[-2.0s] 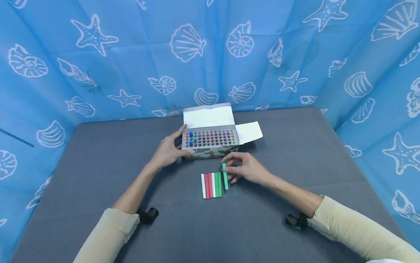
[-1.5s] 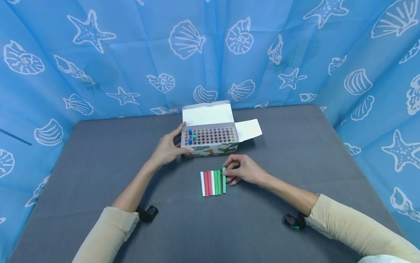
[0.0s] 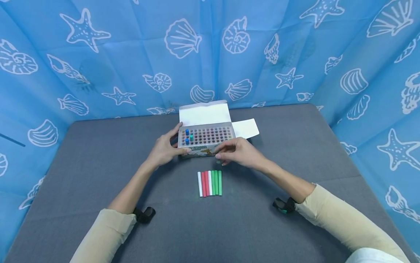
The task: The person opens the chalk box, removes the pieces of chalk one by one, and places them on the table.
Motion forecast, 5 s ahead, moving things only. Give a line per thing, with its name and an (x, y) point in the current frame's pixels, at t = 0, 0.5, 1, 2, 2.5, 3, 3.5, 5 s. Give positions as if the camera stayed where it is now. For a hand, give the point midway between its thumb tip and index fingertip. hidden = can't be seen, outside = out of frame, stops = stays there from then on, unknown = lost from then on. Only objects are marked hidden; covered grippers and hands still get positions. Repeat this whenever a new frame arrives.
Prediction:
teal chalk stick: (192, 137) (192, 137) (192, 137) (191, 137) (191, 137) (192, 135) (195, 129) (225, 152)
right hand: (220, 155) (212, 142) (204, 135) (194, 138) (194, 138) (195, 134) (199, 124) (226, 142)

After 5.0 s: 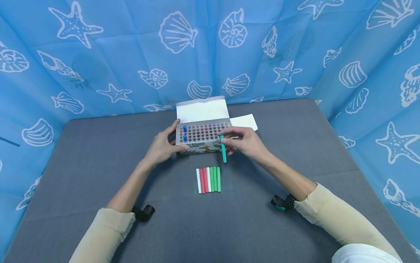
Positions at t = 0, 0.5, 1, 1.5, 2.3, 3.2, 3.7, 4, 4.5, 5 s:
teal chalk stick: (223, 149) (226, 162) (225, 171) (224, 179) stops
right hand: (224, 138) (227, 151) (227, 162) (226, 169) (227, 165) (215, 137) (202, 125) (196, 123) (190, 126) (187, 129)

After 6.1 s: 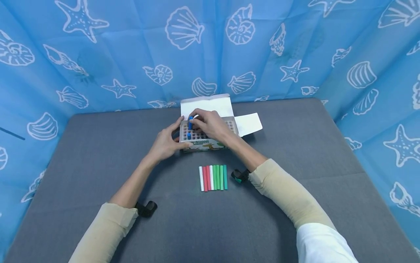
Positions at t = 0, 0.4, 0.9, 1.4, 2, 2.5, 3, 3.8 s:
blue chalk stick: (190, 123) (192, 120) (201, 122) (214, 132) (226, 148) (231, 161) (234, 171) (232, 177)
right hand: (193, 121) (196, 116) (207, 116) (219, 123) (230, 138) (234, 150) (236, 160) (235, 165)

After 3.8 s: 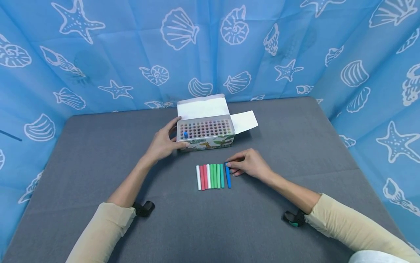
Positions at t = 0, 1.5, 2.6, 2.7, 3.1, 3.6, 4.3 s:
blue chalk stick: (186, 135) (186, 135) (185, 135) (184, 135) (185, 134) (186, 133) (188, 124)
right hand: (231, 163) (206, 137) (187, 133) (188, 134) (188, 135) (189, 133) (192, 117)

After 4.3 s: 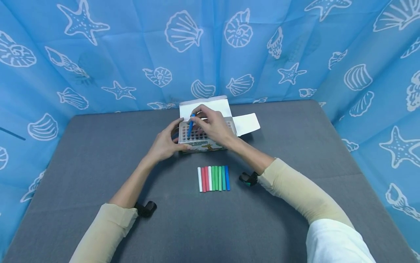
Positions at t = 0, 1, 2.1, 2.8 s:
blue chalk stick: (191, 126) (216, 137) (233, 171) (231, 178)
right hand: (195, 119) (219, 128) (235, 160) (235, 166)

